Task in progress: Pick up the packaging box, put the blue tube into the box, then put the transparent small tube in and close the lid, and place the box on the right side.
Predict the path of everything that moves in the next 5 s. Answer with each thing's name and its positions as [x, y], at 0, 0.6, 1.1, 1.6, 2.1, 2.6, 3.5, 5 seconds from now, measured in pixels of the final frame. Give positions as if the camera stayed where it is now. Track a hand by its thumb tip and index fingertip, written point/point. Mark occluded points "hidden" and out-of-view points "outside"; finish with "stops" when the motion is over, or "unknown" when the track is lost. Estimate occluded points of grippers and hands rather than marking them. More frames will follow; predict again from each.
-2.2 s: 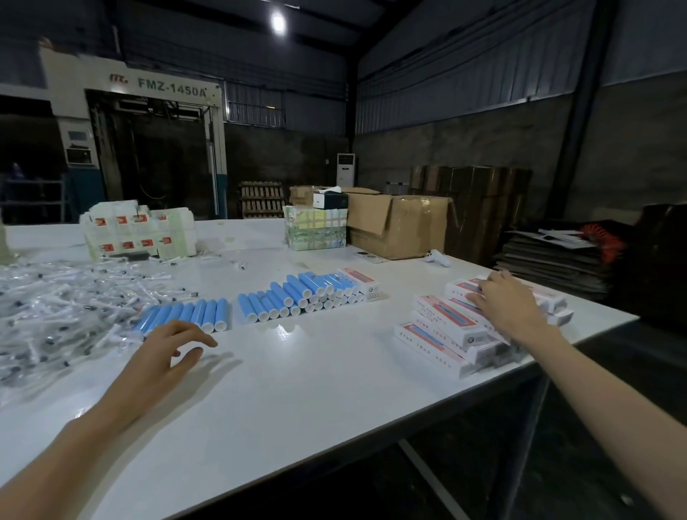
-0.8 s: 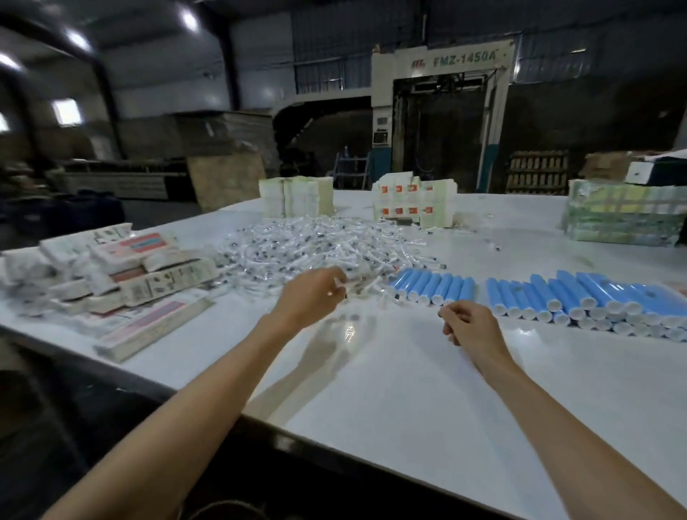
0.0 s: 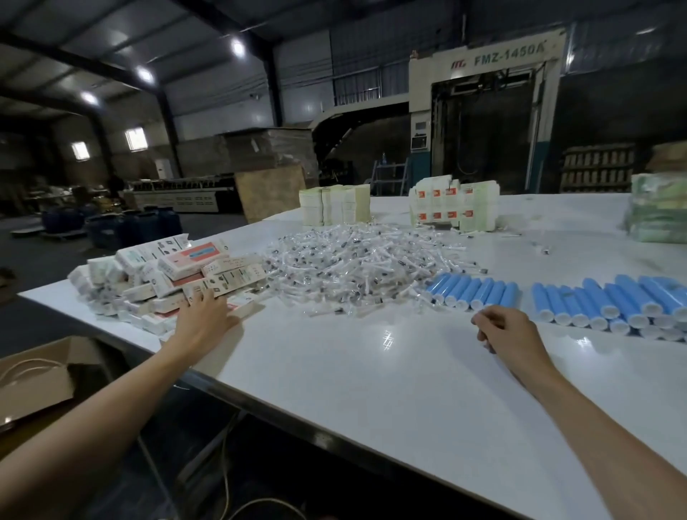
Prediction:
white and pink packaging box: [231, 314] [317, 284] [407, 303] [397, 308] [407, 300] [412, 309] [406, 319] [416, 307]
blue tube: [509, 296] [509, 296] [509, 296] [509, 298] [515, 320] [470, 187] hidden hidden
left hand: [236, 314]/[217, 306] [316, 252]/[323, 272] [407, 285]/[419, 284] [403, 288]/[414, 285] [418, 284]/[424, 283] [428, 289]/[438, 281] [423, 287]/[432, 294] [433, 287]/[438, 280]
right hand: [477, 318]/[474, 328] [479, 318]/[475, 327] [498, 311]/[494, 306] [505, 313]/[509, 322] [526, 323]/[526, 322] [485, 165]/[505, 145] [415, 252]/[410, 248] [506, 192]/[530, 194]

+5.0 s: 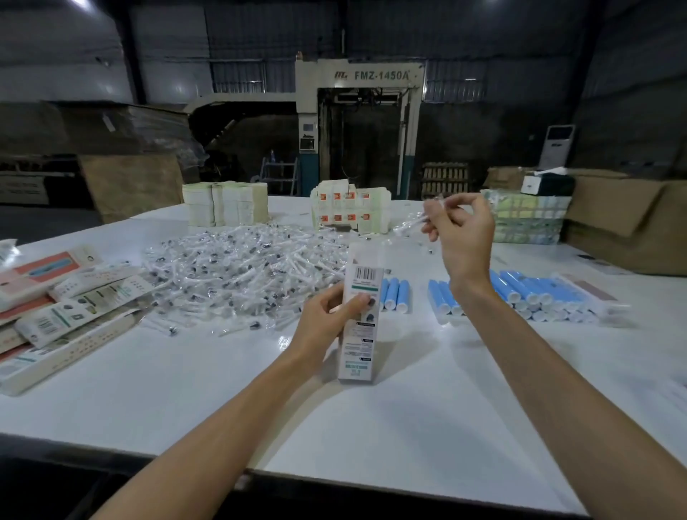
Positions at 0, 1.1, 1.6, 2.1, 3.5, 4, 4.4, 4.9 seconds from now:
white and pink packaging box: [361, 317] [362, 317] [372, 332] [387, 342] [389, 343] [383, 342] [385, 318] [423, 314]
left hand: [367, 294]/[367, 285] [365, 293]/[336, 250] [376, 297]/[371, 269] [393, 307]/[392, 281] [399, 315]/[382, 273] [392, 307]/[380, 282] [378, 291]/[358, 275] [391, 306]/[380, 277]
right hand: [429, 203]/[447, 205] [367, 284]/[370, 257] [380, 282]/[375, 280] [409, 271]/[407, 269] [399, 282]/[393, 282] [395, 288]/[391, 281] [401, 279]/[386, 283] [422, 292]/[414, 300]

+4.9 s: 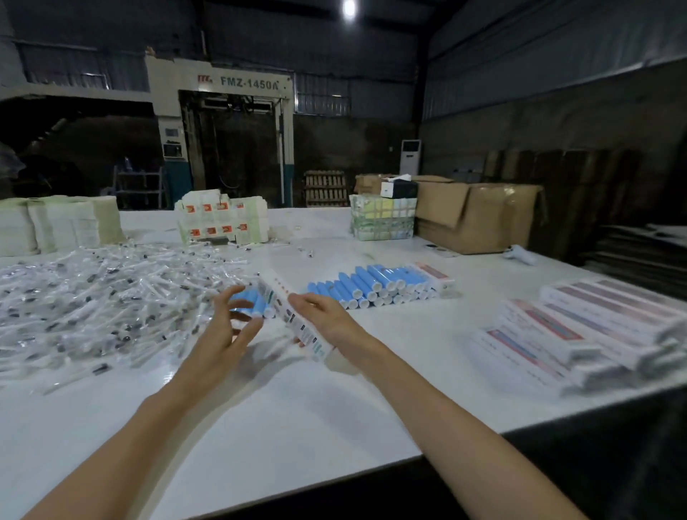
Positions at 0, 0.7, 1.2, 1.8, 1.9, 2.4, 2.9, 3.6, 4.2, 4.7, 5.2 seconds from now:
white and pink packaging box: [294, 316] [545, 298] [545, 304] hidden hidden hidden hidden hidden hidden hidden hidden
white and pink packaging box: outside outside outside outside outside outside outside [174, 286] [219, 311] [184, 320] [197, 327]
blue tube: hidden [282, 299] [282, 299] [282, 299] [282, 299] [282, 299] [282, 299] [282, 299] [283, 300] [285, 301] [293, 322]
left hand: [260, 315]/[247, 288] [257, 341]/[269, 330] [254, 344]/[269, 342] [238, 333]/[247, 331] [211, 338]/[219, 336] outside outside [141, 311]/[160, 307] [231, 312]/[235, 311] [210, 314]/[207, 308] [225, 321]/[220, 305]
right hand: [289, 296]/[285, 304] [536, 301]/[559, 288] [535, 312]/[562, 292] [361, 294]/[365, 302] [317, 305]/[323, 317] [267, 321]/[261, 324] [262, 325]/[253, 327] [245, 304]/[239, 304] [273, 288]/[270, 299] [281, 313]/[288, 320] [297, 325]/[310, 324]

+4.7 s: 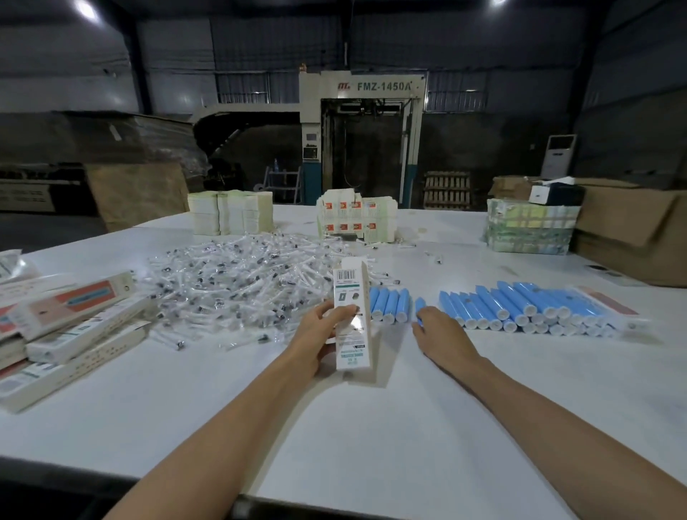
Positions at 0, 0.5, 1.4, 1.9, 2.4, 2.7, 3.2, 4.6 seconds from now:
white and pink packaging box: [352, 316] [366, 328] [375, 341] [372, 351] [369, 314] [370, 314] [379, 337] [429, 333]
blue tube: [420, 308] [428, 331] [396, 245] hidden hidden hidden hidden hidden
left hand: [355, 310]/[350, 302] [369, 319]/[364, 302] [387, 322]/[380, 300] [383, 329]/[380, 317] [347, 351]/[353, 338] [371, 341]/[372, 327] [386, 326]/[379, 307] [404, 323]/[379, 267]
right hand: [417, 320]/[424, 329] [434, 336]/[449, 338] [390, 248]/[401, 212] [361, 265]/[356, 254] [304, 330]/[292, 328] [296, 323]/[287, 324] [424, 234]/[437, 225] [408, 296]/[414, 267]

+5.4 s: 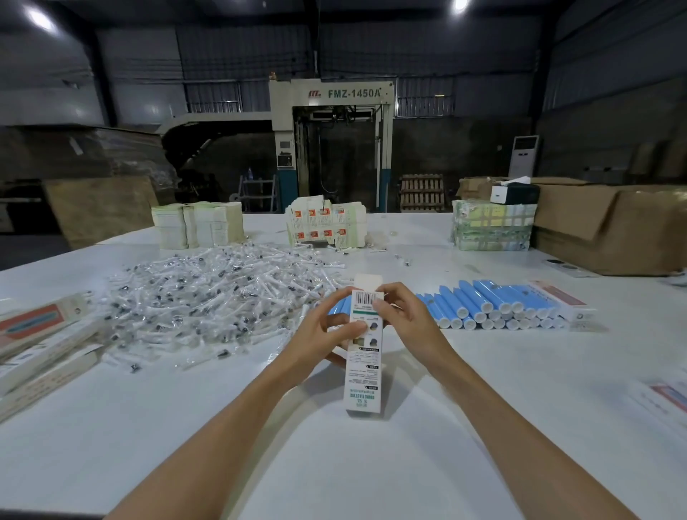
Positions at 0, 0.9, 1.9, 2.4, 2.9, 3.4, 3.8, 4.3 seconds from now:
white and pink packaging box: [365, 348] [370, 353] [371, 358] [367, 361] [368, 336] [415, 335] [611, 289] outside
left hand: [365, 321]/[356, 289] [374, 323]/[367, 286] [378, 328]/[360, 280] [370, 328]/[365, 291] [359, 315]/[344, 289] [376, 329]/[361, 290] [372, 351]/[381, 318] [366, 350]/[379, 326]
right hand: [377, 300]/[375, 297] [398, 277]/[388, 288] [391, 295]/[387, 297] [382, 300]/[381, 305] [381, 301]/[362, 305] [405, 306]/[404, 303] [618, 295]/[627, 287] outside

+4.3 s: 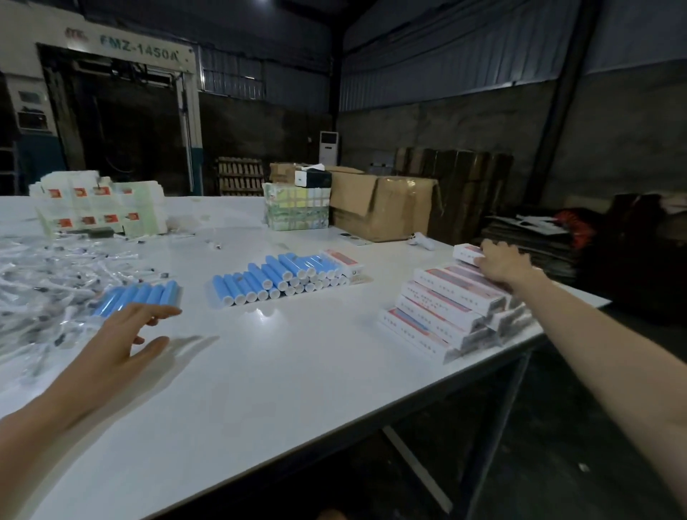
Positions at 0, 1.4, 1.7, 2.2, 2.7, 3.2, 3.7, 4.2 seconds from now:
white and pink packaging box: hidden hidden hidden outside outside outside [25, 322] [10, 322]
left hand: [160, 341]/[173, 312] [107, 350]/[112, 346] outside outside outside [59, 297]/[42, 287] [113, 312]/[101, 305] [106, 311]/[97, 299]
right hand: [479, 258]/[487, 253] [162, 330]/[175, 344] [165, 327]/[175, 343] [160, 332]/[169, 346] [159, 330]/[165, 344] [164, 332]/[170, 345] [171, 284]/[175, 290] [167, 304]/[177, 302]

